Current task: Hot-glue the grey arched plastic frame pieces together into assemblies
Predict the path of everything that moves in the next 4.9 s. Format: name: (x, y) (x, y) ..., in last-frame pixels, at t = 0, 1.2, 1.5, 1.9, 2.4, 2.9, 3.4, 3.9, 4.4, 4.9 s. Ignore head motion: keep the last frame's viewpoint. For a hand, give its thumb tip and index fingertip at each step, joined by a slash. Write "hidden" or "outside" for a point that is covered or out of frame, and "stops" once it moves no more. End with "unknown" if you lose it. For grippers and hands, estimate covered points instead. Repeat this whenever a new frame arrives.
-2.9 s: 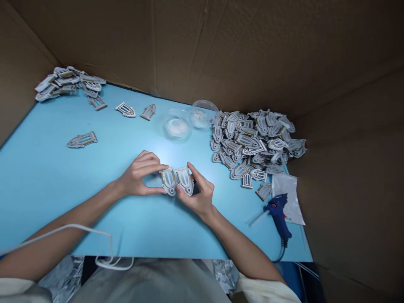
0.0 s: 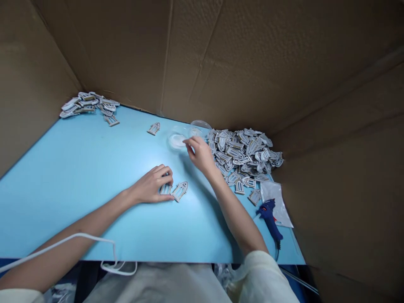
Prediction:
small translucent film insert: (184, 142) (182, 186) (180, 191) (180, 191) (179, 191) (179, 191) (179, 191) hidden hidden hidden
small translucent film insert: hidden hidden hidden hidden hidden hidden (183, 132) (176, 177) (173, 184) (176, 181)
left hand: (173, 197)/(170, 187) (176, 199)/(185, 185) (180, 200)/(183, 185) (179, 200)/(183, 182) (176, 207)/(180, 181) (170, 201)/(172, 183) (171, 201)/(172, 183) (172, 178)/(175, 175) (171, 182)/(170, 188) (174, 184)/(173, 180)
right hand: (186, 147)/(179, 145) (183, 187)/(182, 184) (181, 188)/(177, 189) (181, 187)/(176, 186) (187, 173)/(185, 169) (179, 141)/(176, 141) (183, 130)/(181, 131) (180, 173)/(180, 177) (176, 180)/(176, 180) (181, 178)/(176, 179)

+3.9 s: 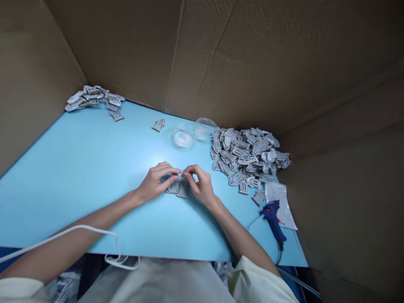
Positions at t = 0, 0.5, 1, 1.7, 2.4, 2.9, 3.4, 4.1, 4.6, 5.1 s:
grey arched frame piece: (183, 189) (183, 189) (183, 189) (183, 189) (183, 189) (183, 189) (186, 187) (183, 182) stops
blue hot glue gun: (271, 210) (271, 210) (271, 210) (271, 210) (271, 210) (271, 212) (246, 203) (202, 187) (198, 185) (198, 186)
small translucent film insert: (181, 175) (178, 182) (180, 179) (174, 183) (173, 186) hidden hidden hidden hidden hidden
left hand: (177, 176)/(180, 173) (175, 180)/(174, 185) (179, 182)/(178, 178) (174, 198)/(175, 178) (175, 197)/(176, 176) (179, 198)/(188, 180) (182, 192)/(191, 179) (183, 193)/(183, 172) (184, 191)/(180, 172) (184, 192)/(179, 172)
right hand: (185, 171)/(185, 175) (181, 178)/(180, 178) (186, 176)/(180, 177) (179, 180)/(174, 180) (173, 182)/(170, 180) (269, 224)/(274, 221) unknown

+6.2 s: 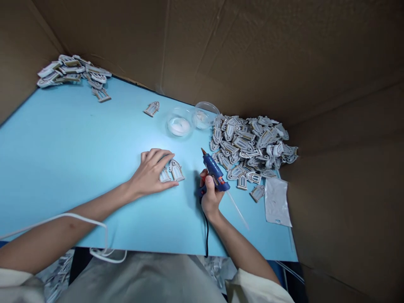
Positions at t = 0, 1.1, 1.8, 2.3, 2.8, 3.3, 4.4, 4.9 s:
grey arched frame piece: (176, 171) (174, 172) (172, 172) (172, 172) (172, 173) (172, 173) (181, 164) (181, 164)
blue hot glue gun: (214, 170) (213, 172) (190, 179) (189, 179) (189, 180) (189, 180) (191, 184) (177, 185)
left hand: (177, 181)/(176, 159) (170, 181)/(182, 162) (175, 184)/(174, 164) (176, 184)/(174, 165) (176, 184)/(174, 165) (176, 184)/(174, 165) (162, 191)/(165, 163) (162, 187)/(165, 164)
right hand: (207, 174)/(201, 174) (203, 175)/(199, 178) (186, 183)/(194, 190) (186, 182)/(194, 190) (185, 182)/(193, 190) (185, 181)/(193, 189) (186, 186)/(192, 193) (177, 188)/(184, 195)

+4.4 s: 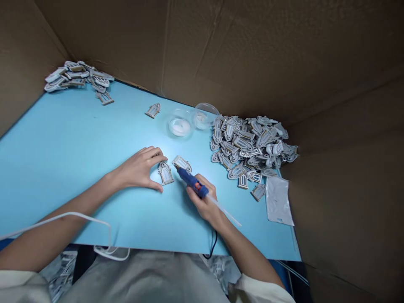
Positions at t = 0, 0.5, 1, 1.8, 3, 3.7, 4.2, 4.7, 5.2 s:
blue hot glue gun: (192, 181) (180, 183) (180, 182) (179, 182) (217, 163) (184, 178) stops
right hand: (188, 185)/(193, 191) (178, 186)/(185, 193) (178, 186)/(186, 193) (177, 186)/(186, 194) (212, 164)/(206, 170) (181, 183)/(191, 189) stops

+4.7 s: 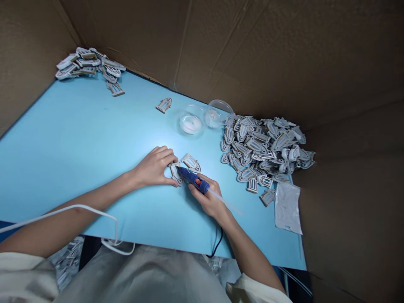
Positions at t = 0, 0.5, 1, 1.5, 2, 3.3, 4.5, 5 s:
blue hot glue gun: (194, 180) (194, 180) (215, 161) (282, 204) (276, 209) stops
right hand: (190, 183)/(199, 191) (189, 183)/(198, 191) (210, 165)/(204, 173) (278, 208)/(284, 210) (191, 197)/(188, 183) (185, 188)/(180, 183) (180, 184)/(177, 184) (181, 184)/(176, 184)

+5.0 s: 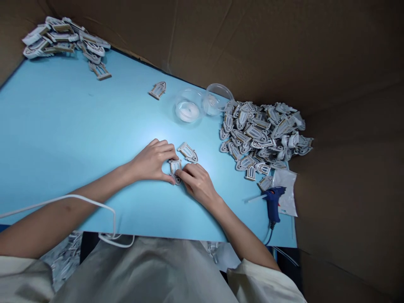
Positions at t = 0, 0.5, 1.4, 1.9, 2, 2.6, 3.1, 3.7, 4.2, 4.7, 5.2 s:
right hand: (179, 174)/(174, 175) (185, 173)/(177, 173) (181, 175)/(175, 175) (189, 171)/(180, 171) (186, 173)/(177, 172) (184, 178)/(175, 175) stops

